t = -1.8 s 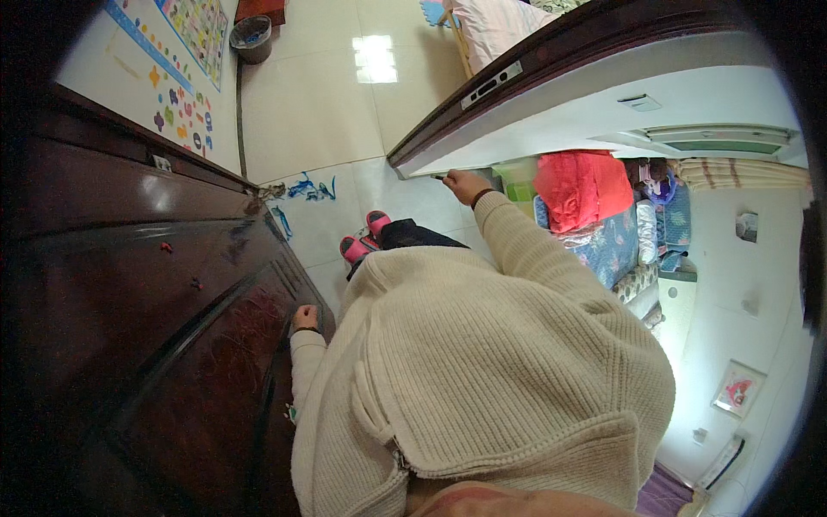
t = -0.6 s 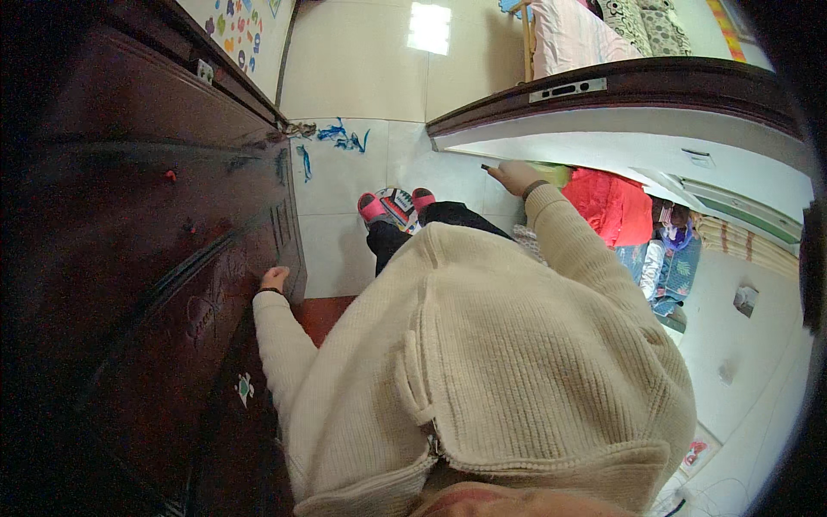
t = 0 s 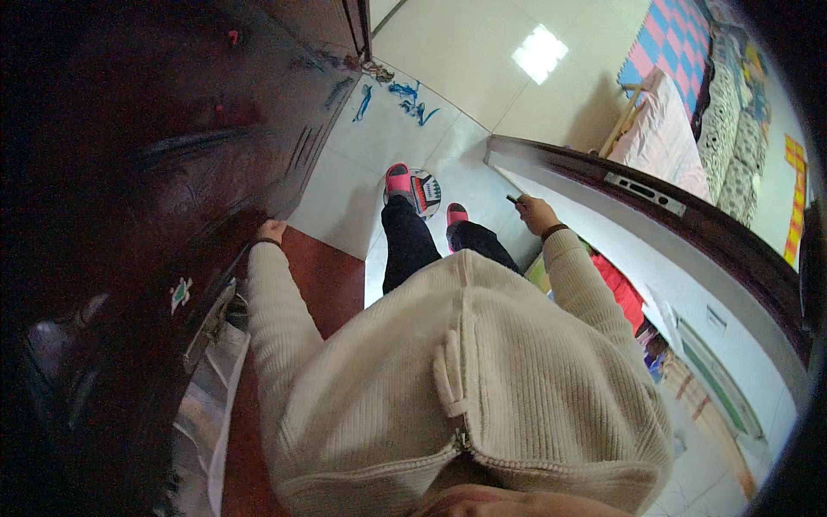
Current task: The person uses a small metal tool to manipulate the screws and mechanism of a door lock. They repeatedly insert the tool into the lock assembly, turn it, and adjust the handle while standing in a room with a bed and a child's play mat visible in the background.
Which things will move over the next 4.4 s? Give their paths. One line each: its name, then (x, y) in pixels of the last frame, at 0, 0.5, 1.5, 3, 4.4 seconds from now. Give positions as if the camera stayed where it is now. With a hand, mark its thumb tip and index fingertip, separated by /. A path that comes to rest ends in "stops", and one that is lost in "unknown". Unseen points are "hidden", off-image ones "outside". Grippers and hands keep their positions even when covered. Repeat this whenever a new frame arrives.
small metal utility knife: (513, 200) (482, 173) (492, 211) (340, 344) (296, 340)
dark red wooden door with metal handle: (181, 162) (181, 162) (181, 162) (181, 162) (187, 270)
left hand: (286, 219)/(280, 223) (360, 267)/(358, 266) (408, 268)/(391, 260) (362, 350)/(343, 331) (303, 372)/(299, 371)
right hand: (516, 205)/(519, 206) (483, 179)/(485, 177) (492, 215)/(492, 215) (348, 351)/(340, 349) (300, 346)/(294, 345)

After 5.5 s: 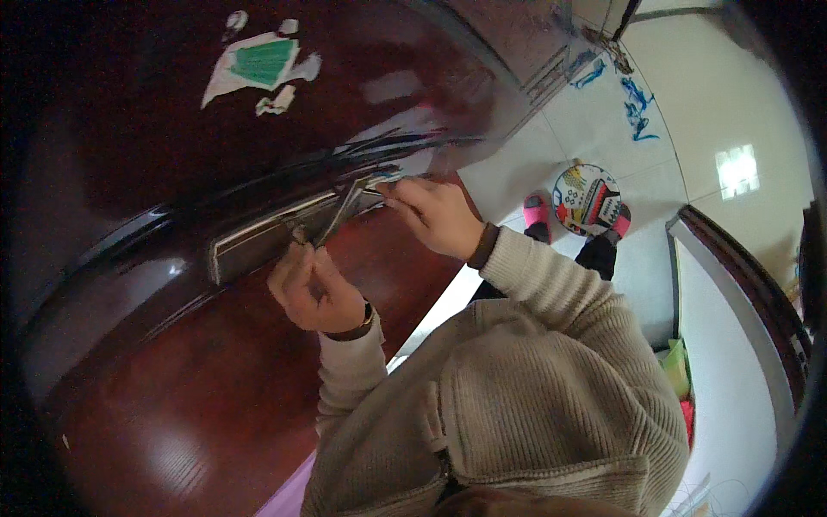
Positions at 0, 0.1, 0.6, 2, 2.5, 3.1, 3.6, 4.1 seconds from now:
small metal utility knife: (377, 186) (373, 188) (387, 176) (403, 151) (554, 132) (702, 149) (408, 199) (376, 185)
dark red wooden door with metal handle: (278, 90) (273, 92) (276, 97) (277, 91) (284, 87) (321, 64) (305, 78) (299, 81)
left hand: (316, 249)/(308, 246) (312, 248)/(302, 245) (296, 245)/(282, 241) (306, 248)/(293, 245) (307, 247)/(294, 244) (315, 229)/(291, 222) (313, 206)/(274, 193) (309, 207)/(266, 194)
right hand: (395, 205)/(388, 192) (392, 203)/(384, 189) (408, 191)/(404, 183) (380, 184)/(380, 181) (558, 130)/(553, 129) (695, 142)/(705, 144) (416, 214)/(413, 214) (378, 199)/(378, 208)

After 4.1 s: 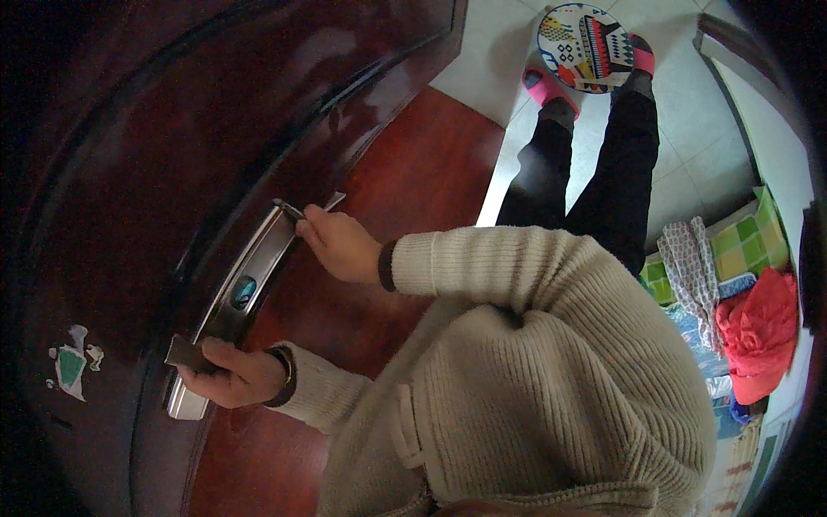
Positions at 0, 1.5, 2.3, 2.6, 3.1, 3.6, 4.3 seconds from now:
small metal utility knife: (292, 211) (284, 216) (288, 209) (288, 216) (290, 218) (283, 191) (268, 200)
dark red wooden door with metal handle: (162, 187) (176, 170) (171, 157) (174, 164) (174, 161) (173, 166) (169, 166)
right hand: (300, 225)/(312, 228) (295, 232)/(306, 231) (300, 227)/(311, 232) (301, 232)/(313, 235) (306, 247)/(317, 247) (301, 211)/(304, 196) (286, 210)/(284, 200)

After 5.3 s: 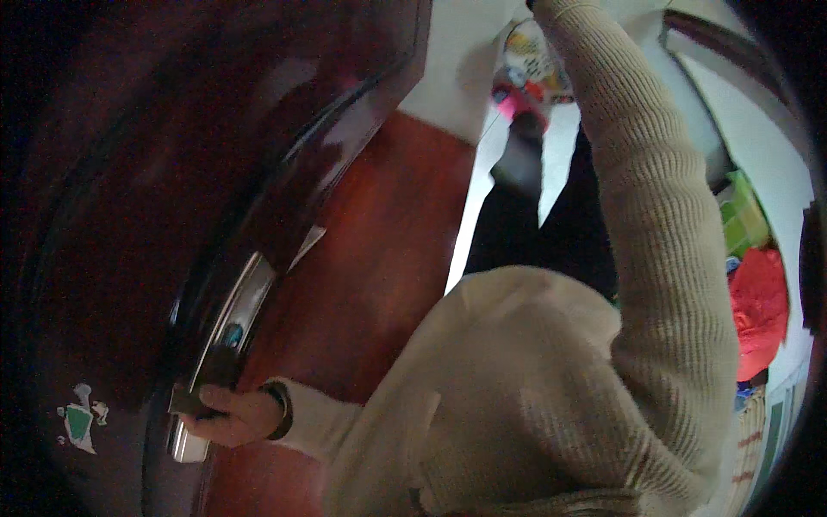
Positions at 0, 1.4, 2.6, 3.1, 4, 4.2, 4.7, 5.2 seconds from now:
dark red wooden door with metal handle: (155, 207) hidden (113, 462) (119, 473) (102, 463) (102, 467) (93, 467) (83, 457)
left hand: (192, 387)/(174, 389) (338, 442)/(296, 457) (365, 443)/(328, 460) (371, 453)/(334, 469) (379, 444)/(334, 459) (378, 445)/(333, 463) (377, 442)/(336, 465) (380, 433)/(337, 460)

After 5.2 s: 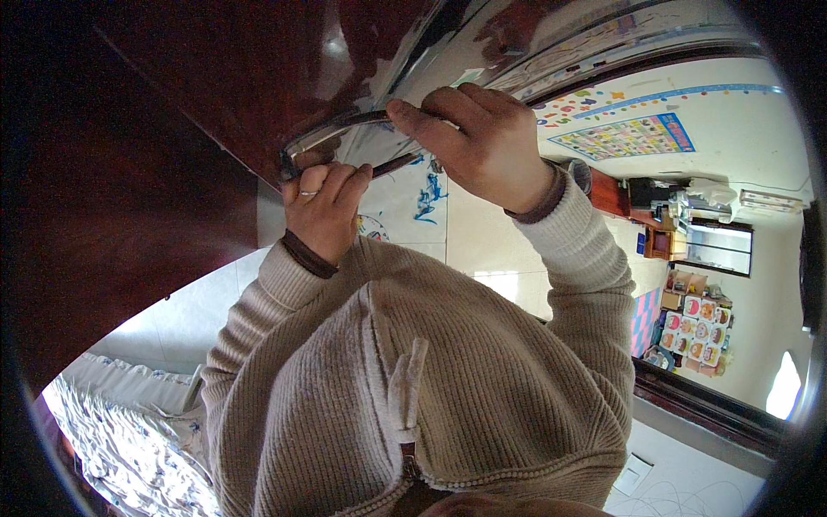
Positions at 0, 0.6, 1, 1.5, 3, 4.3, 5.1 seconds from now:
small metal utility knife: (373, 118) (385, 118) (374, 128) (382, 114) (393, 111) (285, 184) (286, 131)
dark red wooden door with metal handle: (439, 45) (441, 46) (435, 51) (434, 48) (411, 55) (480, 38) (479, 45)
left hand: (352, 193)/(368, 171) (352, 194)/(369, 173) (356, 201)/(372, 177) (355, 199)/(370, 177) (362, 200)/(364, 182) (293, 207)/(301, 197) (291, 152)/(318, 157)
right hand: (434, 133)/(400, 108) (443, 136)/(413, 109) (436, 143)/(401, 118) (445, 126)/(410, 100) (408, 125)/(413, 110) (354, 197)/(368, 170) (337, 162)/(361, 146)

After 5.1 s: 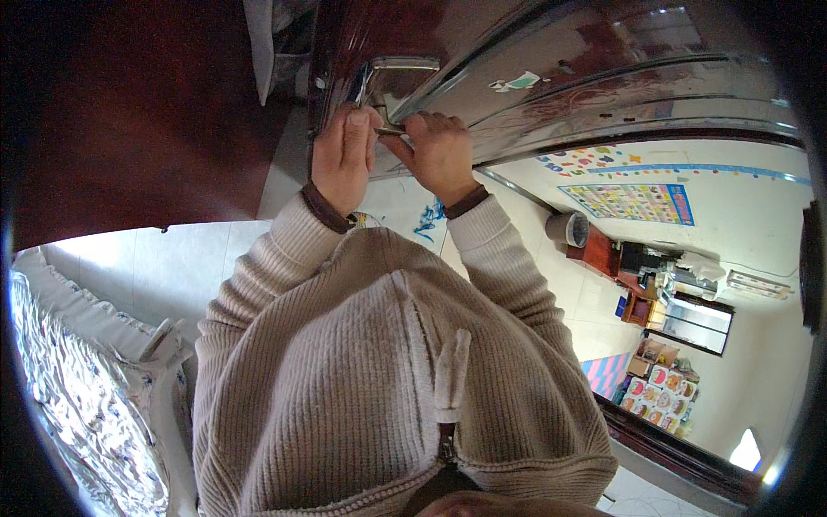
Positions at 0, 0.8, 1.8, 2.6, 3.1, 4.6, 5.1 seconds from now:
small metal utility knife: (359, 93) (356, 89) (345, 90) (348, 83) (352, 96) (337, 135) (329, 159)
dark red wooden door with metal handle: (543, 78) (538, 77) (540, 80) (539, 75) (536, 69) (517, 54) (516, 50)
left hand: (359, 112)/(378, 128) (354, 109)/(357, 111) (329, 108)/(328, 116) (338, 102)/(342, 113) (338, 112)/(353, 130) (337, 141)/(345, 156) (330, 160)/(332, 174)
right hand: (386, 142)/(412, 134) (380, 138)/(408, 129) (382, 138)/(407, 129) (380, 133)/(407, 123) (385, 127)/(409, 121) (391, 120)/(416, 115) (394, 114)/(420, 110)

